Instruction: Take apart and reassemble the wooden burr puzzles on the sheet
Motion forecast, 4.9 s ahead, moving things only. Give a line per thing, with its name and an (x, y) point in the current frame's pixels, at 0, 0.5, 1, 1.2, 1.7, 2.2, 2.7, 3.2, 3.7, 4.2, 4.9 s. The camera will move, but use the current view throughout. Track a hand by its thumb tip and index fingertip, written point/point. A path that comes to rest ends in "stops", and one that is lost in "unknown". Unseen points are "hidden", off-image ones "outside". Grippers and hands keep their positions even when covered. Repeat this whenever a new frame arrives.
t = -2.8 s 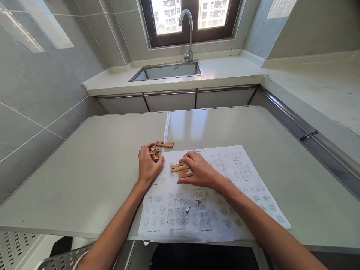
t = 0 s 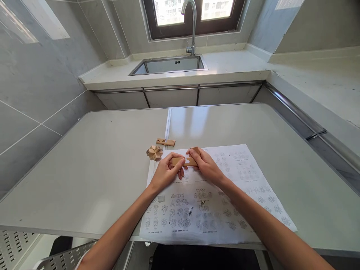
wooden puzzle slat with side notch: (183, 161) (182, 158) (180, 156) (179, 156) (180, 157) (187, 155) (179, 159) (180, 159) (182, 156) (184, 156) (187, 160)
wooden puzzle slat with slot: (195, 151) (192, 149) (194, 148) (191, 146) (188, 148) (183, 152) (185, 150) (185, 150) (186, 156) (185, 153) (191, 149)
left hand: (186, 159)/(184, 160) (183, 156)/(181, 158) (180, 154)/(177, 157) (179, 153)/(176, 155) (181, 155)/(181, 159) (183, 157)/(181, 159) (183, 158)/(183, 157) (181, 157)/(182, 156) (182, 157)/(180, 154) (184, 158)/(181, 156) (186, 161)/(184, 159)
right hand: (190, 149)/(188, 156) (194, 146)/(194, 157) (193, 148)/(191, 155) (192, 149)/(187, 155) (188, 156)/(186, 141) (183, 162)/(179, 144) (188, 157)/(186, 140) (187, 158)/(187, 140) (184, 162)/(186, 141) (187, 159)/(190, 141) (191, 153)/(194, 140)

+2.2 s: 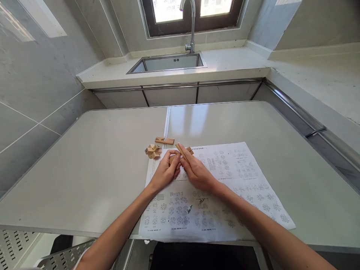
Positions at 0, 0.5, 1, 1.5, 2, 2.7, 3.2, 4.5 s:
wooden puzzle slat with side notch: (186, 153) (178, 157) (178, 157) (180, 155) (182, 155) (185, 158) (185, 155) (193, 164)
wooden puzzle slat with slot: (182, 151) (184, 148) (184, 148) (184, 155) (183, 152) (190, 148) (201, 146) (195, 150)
left hand: (181, 155)/(180, 157) (181, 156)/(182, 156) (180, 156)/(181, 155) (181, 156)/(179, 153) (182, 157)/(179, 154) (185, 160)/(183, 157) (183, 157)/(181, 155) (183, 156)/(188, 148)
right hand: (182, 161)/(177, 143) (186, 156)/(185, 139) (186, 157)/(186, 139) (183, 161)/(185, 140) (186, 158)/(189, 139) (190, 151)/(193, 139) (195, 143)/(191, 150) (197, 151)/(197, 155)

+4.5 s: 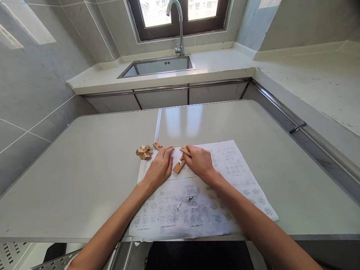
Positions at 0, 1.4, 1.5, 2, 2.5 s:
small assembled wooden burr puzzle: (145, 152) hidden hidden (179, 151) (176, 144)
wooden puzzle slat with dark mark: (158, 146) (145, 149) (146, 149) (170, 143) (163, 137)
wooden puzzle slat with slot: (185, 151) (184, 152) (185, 152) (191, 144) (190, 141)
left hand: (173, 158)/(177, 150) (146, 150)/(147, 153) (147, 149)/(148, 152) (173, 146)/(176, 152) (165, 138)/(168, 145)
right hand: (186, 153)/(188, 156) (183, 153)/(184, 157) (183, 153)/(184, 157) (185, 142)/(187, 149) (188, 141)/(185, 144)

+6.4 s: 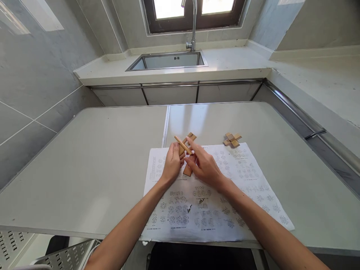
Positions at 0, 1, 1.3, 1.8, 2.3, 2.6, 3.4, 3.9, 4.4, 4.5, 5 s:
wooden puzzle slat with dark mark: (186, 144) (177, 137) (177, 136) (178, 137) (185, 138) (187, 140) (192, 142) (192, 144) (197, 138) (203, 136) (216, 135)
wooden puzzle slat with side notch: (189, 168) (194, 156) (195, 152) (196, 138) (193, 143) (193, 141) (190, 141) (189, 147) (199, 138) (204, 136) (216, 137)
wooden puzzle slat with slot: (183, 145) (176, 138) (177, 139) (178, 140) (183, 142) (184, 142) (191, 143) (194, 146) (198, 139) (203, 137) (215, 136)
left hand: (178, 141)/(181, 150) (179, 141)/(178, 145) (179, 141)/(179, 144) (181, 141)/(180, 146) (186, 145)/(187, 148) (188, 145)/(188, 149) (192, 150)/(187, 156) (196, 154)/(193, 161) (193, 151)/(194, 160) (192, 150)/(193, 158) (195, 153)/(192, 159)
right hand: (187, 158)/(187, 138) (188, 164)/(191, 139) (194, 156)/(196, 149) (202, 140)/(199, 143) (199, 143)/(193, 141) (201, 141)/(196, 139) (200, 144)/(199, 145) (198, 146)/(195, 147) (201, 142)/(202, 146) (203, 142)/(204, 144) (205, 142)/(206, 147)

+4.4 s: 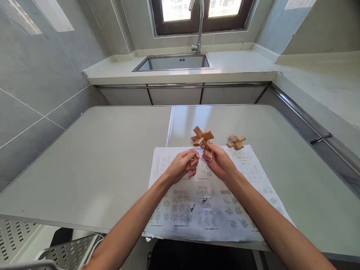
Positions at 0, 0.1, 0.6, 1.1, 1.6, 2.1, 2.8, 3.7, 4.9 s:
wooden puzzle slat with dark mark: (201, 137) (207, 136) (221, 133) stops
wooden puzzle slat with side notch: (203, 137) (208, 136) (218, 137) stops
wooden puzzle slat with slot: (202, 139) (207, 136) (218, 136) stops
left hand: (198, 149)/(198, 159) (197, 149)/(197, 157) (200, 152)/(196, 158) (201, 153)/(198, 158) (180, 163)/(176, 169) (158, 175)/(155, 179) (156, 178)/(154, 182) (151, 174)/(150, 177) (142, 178)/(140, 160)
right hand: (206, 141)/(207, 146) (207, 142)/(208, 143) (209, 141)/(210, 146) (196, 146)/(198, 152) (188, 154)/(190, 159) (187, 166)/(185, 169) (228, 201)/(221, 199) (236, 200)/(228, 196) (234, 198)/(231, 181)

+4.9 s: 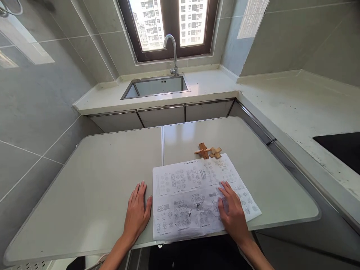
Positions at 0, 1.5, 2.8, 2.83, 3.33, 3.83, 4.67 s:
wooden puzzle slat with dark mark: (204, 151) (204, 151) (204, 151) (204, 151) (204, 151) (197, 156) (186, 166)
wooden puzzle slat with side notch: (202, 152) (202, 152) hidden hidden hidden hidden (187, 167)
wooden puzzle slat with slot: (202, 151) (202, 151) hidden hidden hidden hidden (185, 164)
left hand: (150, 198)/(146, 183) (161, 207)/(163, 189) (166, 208)/(163, 186) (166, 207)/(163, 186) (163, 204)/(157, 184) (162, 204)/(158, 186) unknown
right hand: (220, 201)/(217, 188) (209, 199)/(212, 181) (203, 177)/(196, 161) (202, 174)/(193, 158) (200, 164)/(192, 154) (202, 156)/(198, 152) (186, 173)/(186, 166)

